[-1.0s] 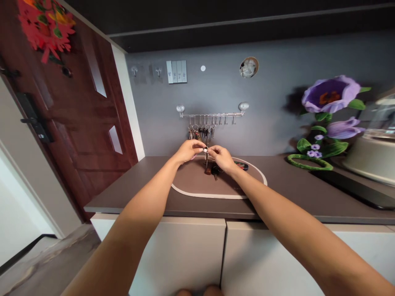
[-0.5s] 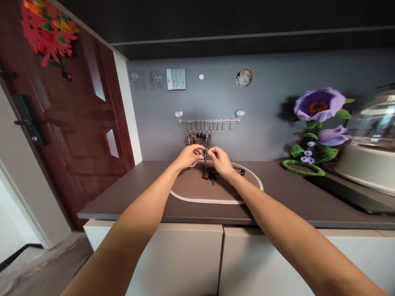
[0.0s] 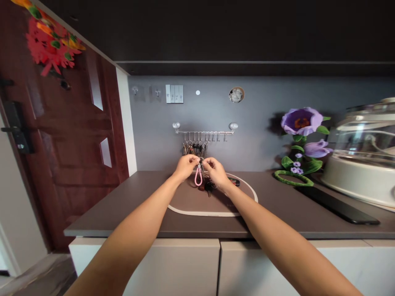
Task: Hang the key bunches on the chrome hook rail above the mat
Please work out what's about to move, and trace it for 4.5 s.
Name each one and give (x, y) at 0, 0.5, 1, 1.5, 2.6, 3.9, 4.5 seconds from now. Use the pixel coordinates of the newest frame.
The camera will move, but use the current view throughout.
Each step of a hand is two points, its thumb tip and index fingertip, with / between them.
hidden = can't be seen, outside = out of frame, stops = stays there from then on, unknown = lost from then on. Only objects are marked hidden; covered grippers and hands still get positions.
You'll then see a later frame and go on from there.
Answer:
key bunch with pink loop strap: (199, 173) (204, 162) (208, 149) (207, 150) stops
key bunch with brown leather fob: (207, 187) (207, 187) (207, 187) (207, 187) (207, 187) (207, 184) (204, 176)
left hand: (200, 159)/(201, 161) (201, 159)/(201, 159) (201, 162)/(202, 164) (200, 162)/(201, 164) (200, 167)/(202, 168) (204, 178)/(206, 180) (201, 165)/(202, 164)
right hand: (204, 162)/(204, 163) (210, 151)/(210, 155) (213, 141)/(212, 141) (212, 141)/(212, 141) (210, 152)/(210, 149) (212, 173)/(208, 171) (210, 173)/(207, 172)

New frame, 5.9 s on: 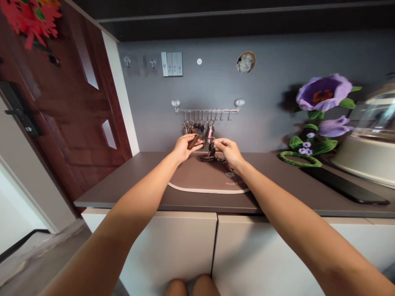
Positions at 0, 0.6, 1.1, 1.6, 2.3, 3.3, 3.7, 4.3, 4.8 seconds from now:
key bunch with brown leather fob: (204, 144) (216, 148) (217, 150) (219, 131) stops
left hand: (194, 137)/(198, 135) (211, 155)/(211, 151) (209, 153)/(212, 154) (206, 152)/(209, 151) (205, 152)/(208, 152) (204, 153)/(206, 154) (204, 155)/(206, 156) (202, 160)/(204, 160) (204, 162)/(201, 162)
right hand: (214, 141)/(213, 142) (222, 136)/(220, 139) (222, 136)/(220, 139) (222, 118)/(221, 124) (222, 119)/(221, 121) (218, 126)/(218, 127) (221, 130)/(221, 126) (218, 152)/(216, 148) (217, 152)/(214, 149)

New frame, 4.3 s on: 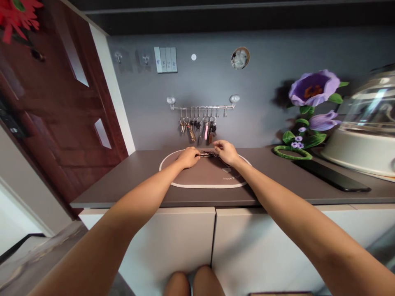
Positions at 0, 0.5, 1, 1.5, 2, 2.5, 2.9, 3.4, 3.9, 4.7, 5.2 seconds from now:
large key bunch with red tag and dark fob: (209, 154) (208, 155) (209, 154) (209, 155) (204, 153) (203, 152) (205, 148) (216, 144) (217, 144) (219, 127) (218, 127)
left hand: (200, 157)/(201, 157) (201, 159)/(198, 159) (200, 151)/(199, 153) (198, 137)/(197, 141) (190, 128)/(190, 135) (184, 126)/(186, 132) (183, 125)/(187, 130) (198, 139)/(198, 141) (205, 144)/(208, 142) (204, 146)/(207, 149) (204, 147)/(206, 150)
right hand: (215, 149)/(212, 145) (213, 149)/(210, 146) (214, 147)/(211, 145) (213, 147)/(210, 144) (209, 144)/(207, 142) (206, 145)/(206, 146) (210, 137)/(210, 140) (221, 130)/(220, 134) (223, 130)/(221, 134) (223, 112)/(222, 118) (223, 114)/(221, 118)

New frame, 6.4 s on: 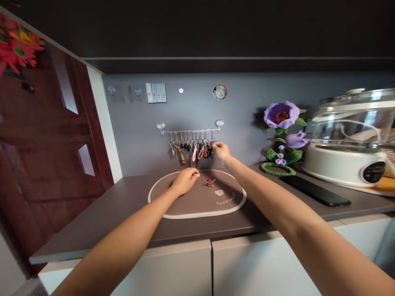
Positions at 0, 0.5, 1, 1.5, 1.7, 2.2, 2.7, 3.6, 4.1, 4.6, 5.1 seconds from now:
small red key bunch: (210, 183) (210, 183) (207, 183) (202, 177) (202, 177) (203, 175) (206, 174) (216, 144) (216, 145) stops
left hand: (198, 175)/(200, 176) (204, 181)/(206, 179) (204, 182)/(204, 184) (198, 172)/(200, 174) (198, 170)/(199, 172) (201, 170)/(201, 172) (199, 171)/(200, 173) (201, 177)/(201, 181) (200, 176)/(200, 180) (200, 179)/(198, 170) (197, 186)/(180, 152)
right hand: (213, 145)/(211, 145) (211, 173)/(211, 171) (207, 177)/(205, 175) (205, 172)/(202, 170) (204, 171)/(202, 170) (204, 171)/(204, 171) (208, 166)/(208, 167) (217, 140)/(217, 140) (215, 141)/(215, 140) unknown

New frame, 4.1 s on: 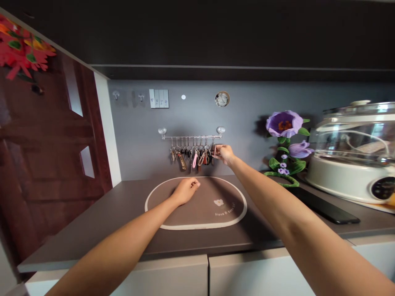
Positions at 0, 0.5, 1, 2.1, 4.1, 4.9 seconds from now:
key bunch with pink loop strap: (195, 159) (195, 159) (195, 159) (195, 159) (187, 156) (192, 187)
large key bunch with red tag and dark fob: (206, 157) (206, 157) (206, 157) (206, 157) (198, 160) (207, 191)
small red key bunch: (216, 152) (214, 154) (214, 154) (214, 154) (206, 159) (225, 193)
key bunch with tan patterned strap: (183, 162) (183, 162) (183, 162) (183, 162) (186, 164) (180, 203)
small silver key bunch: (173, 155) (173, 155) (173, 155) (173, 154) (179, 157) (170, 189)
left hand: (200, 184)/(199, 188) (199, 187)/(197, 177) (195, 196)/(179, 159) (180, 150)/(173, 148) (180, 150)/(189, 148) (165, 189)/(172, 181)

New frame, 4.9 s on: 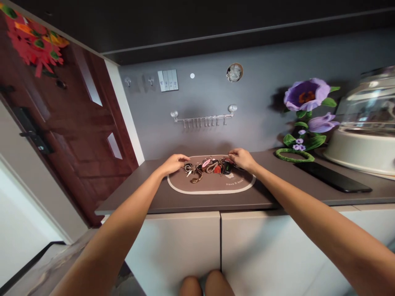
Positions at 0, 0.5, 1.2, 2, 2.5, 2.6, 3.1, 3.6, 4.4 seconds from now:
small silver key bunch: (187, 167) (187, 167) (187, 167) (187, 167) (189, 163) (188, 163) (187, 162) (183, 157) (181, 157)
left hand: (183, 166)/(188, 159) (172, 147)/(174, 166) (175, 153)/(176, 170) (187, 163)/(188, 164) (189, 167)/(190, 167) (189, 165)/(190, 167) (186, 160)/(187, 162) (183, 153)/(183, 155) (181, 152)/(181, 152)
right hand: (229, 156)/(229, 155) (206, 149)/(208, 169) (210, 149)/(211, 168) (193, 156)/(191, 156) (193, 157)/(190, 157) (192, 158)/(190, 158) (192, 158)/(189, 158) (190, 156)/(187, 153) (186, 155)/(184, 155)

